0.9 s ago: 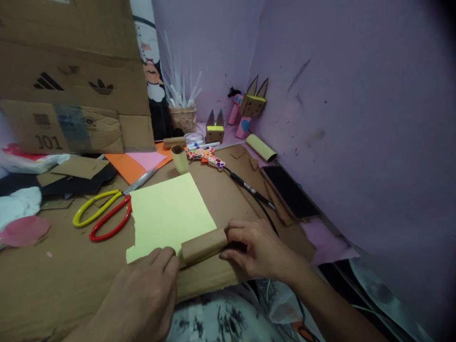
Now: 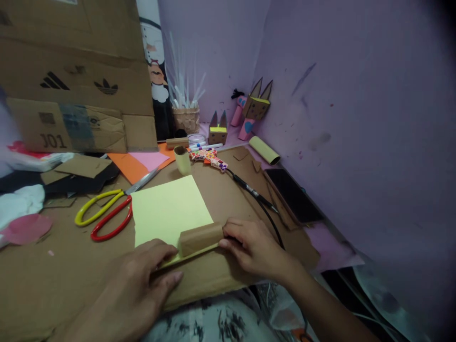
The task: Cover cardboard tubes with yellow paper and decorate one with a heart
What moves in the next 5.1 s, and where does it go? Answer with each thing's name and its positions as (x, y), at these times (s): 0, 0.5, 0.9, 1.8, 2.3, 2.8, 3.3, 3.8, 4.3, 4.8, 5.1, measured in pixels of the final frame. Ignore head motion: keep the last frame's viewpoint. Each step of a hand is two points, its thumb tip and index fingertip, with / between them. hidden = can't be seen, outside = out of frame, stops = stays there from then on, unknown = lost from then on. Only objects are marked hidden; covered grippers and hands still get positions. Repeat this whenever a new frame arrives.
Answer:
brown cardboard tube: (202, 238) (200, 243) (201, 249) (203, 256) stops
yellow paper sheet: (172, 217) (173, 220) (173, 222) (171, 243) (171, 243) (175, 230) stops
left hand: (176, 265)/(178, 265) (186, 254)/(182, 271) (182, 256)/(174, 282) (191, 192)/(188, 193) (193, 191)/(190, 194) (165, 239)/(166, 230) (183, 272)/(181, 282) (182, 270)/(178, 287) (176, 278)/(170, 292) stops
right hand: (222, 244)/(231, 251) (218, 258)/(228, 259) (217, 258)/(228, 269) (214, 264)/(221, 271) (213, 263)/(230, 272) (215, 261)/(234, 270) (216, 260)/(232, 269) (215, 259)/(232, 269) (212, 269)/(233, 271) (214, 250)/(233, 265) (215, 249)/(231, 266)

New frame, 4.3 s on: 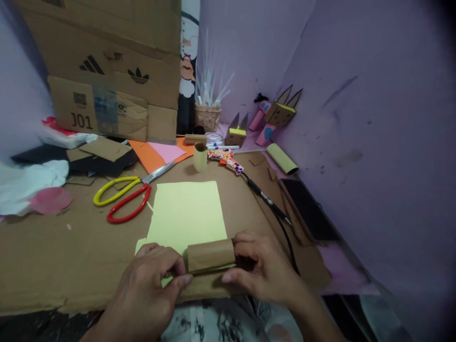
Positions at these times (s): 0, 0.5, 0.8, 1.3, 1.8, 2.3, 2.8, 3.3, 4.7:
brown cardboard tube: (211, 256) (209, 255) (210, 253) (211, 252) (211, 256) (212, 258) (212, 256) (211, 259) (204, 244)
left hand: (184, 271)/(178, 284) (184, 272)/(178, 285) (184, 272)/(179, 285) (184, 272)/(178, 284) (184, 270)/(177, 284) (190, 276)/(185, 285) (194, 273)/(182, 288) (194, 275)/(178, 292) (198, 179)/(196, 180)
right hand: (222, 269)/(243, 275) (225, 251)/(242, 270) (227, 250)/(241, 270) (226, 252)/(234, 271) (228, 273)/(234, 276) (226, 265)/(246, 281) (227, 265)/(246, 279) (226, 274)/(237, 282) (215, 250)/(227, 268)

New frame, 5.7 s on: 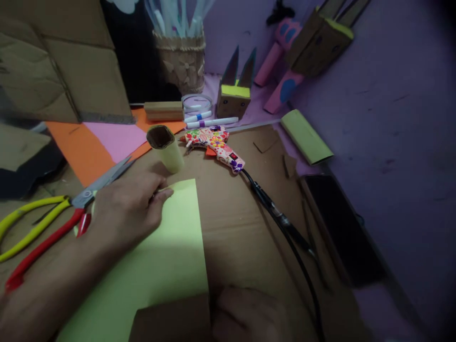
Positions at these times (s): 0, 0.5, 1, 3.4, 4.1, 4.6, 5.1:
brown cardboard tube: (174, 320) (172, 320) (173, 317) (173, 319) (180, 300) (180, 300) (181, 306)
yellow paper sheet: (153, 261) (148, 263) (144, 256) (144, 261) (144, 252) (144, 253) (142, 255)
left hand: (166, 190)/(162, 193) (142, 210)/(147, 186) (152, 327)/(154, 291) (156, 331)/(149, 327) (153, 327)/(152, 330) (155, 328)/(154, 333) (149, 335)/outside

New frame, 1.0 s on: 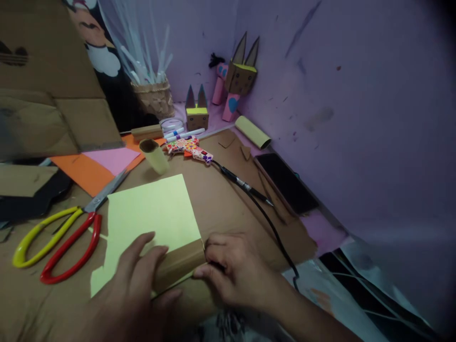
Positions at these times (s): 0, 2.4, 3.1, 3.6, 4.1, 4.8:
yellow paper sheet: (150, 228) (150, 229) (149, 233) (148, 234) (147, 234) (145, 236)
left hand: (164, 280)/(161, 254) (168, 283)/(162, 288) (165, 284)/(164, 290) (166, 284)/(166, 292) (162, 288)/(164, 298) (159, 292)/(165, 299)
right hand: (195, 273)/(214, 277) (210, 273)/(189, 244) (245, 192)/(236, 180) (256, 176)/(250, 173) (244, 164)/(237, 166) unknown

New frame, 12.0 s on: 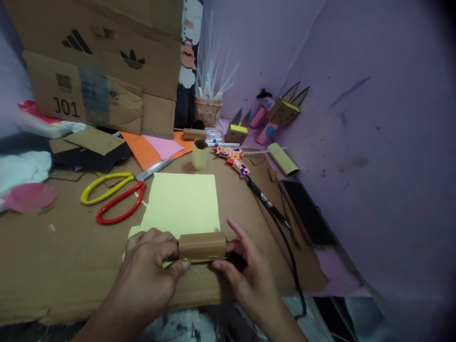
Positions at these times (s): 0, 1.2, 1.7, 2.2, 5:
yellow paper sheet: (180, 212) (179, 213) (180, 213) (178, 216) (192, 207)
left hand: (184, 260)/(179, 271) (173, 256)/(168, 269) (173, 254)/(168, 268) (167, 262)/(167, 265) unknown
right hand: (216, 259)/(227, 220) (219, 256)/(222, 224) (219, 258)/(220, 225) (219, 258)/(219, 227) (221, 209)/(209, 206)

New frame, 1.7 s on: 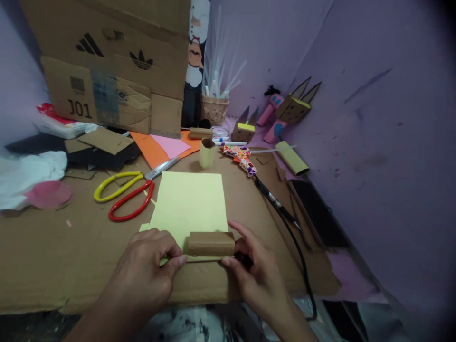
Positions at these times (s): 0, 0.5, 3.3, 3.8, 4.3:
yellow paper sheet: (187, 211) (186, 214) (200, 206) (201, 201) (199, 195)
right hand: (227, 256)/(228, 224) (227, 257)/(227, 226) (228, 208)/(216, 205) stops

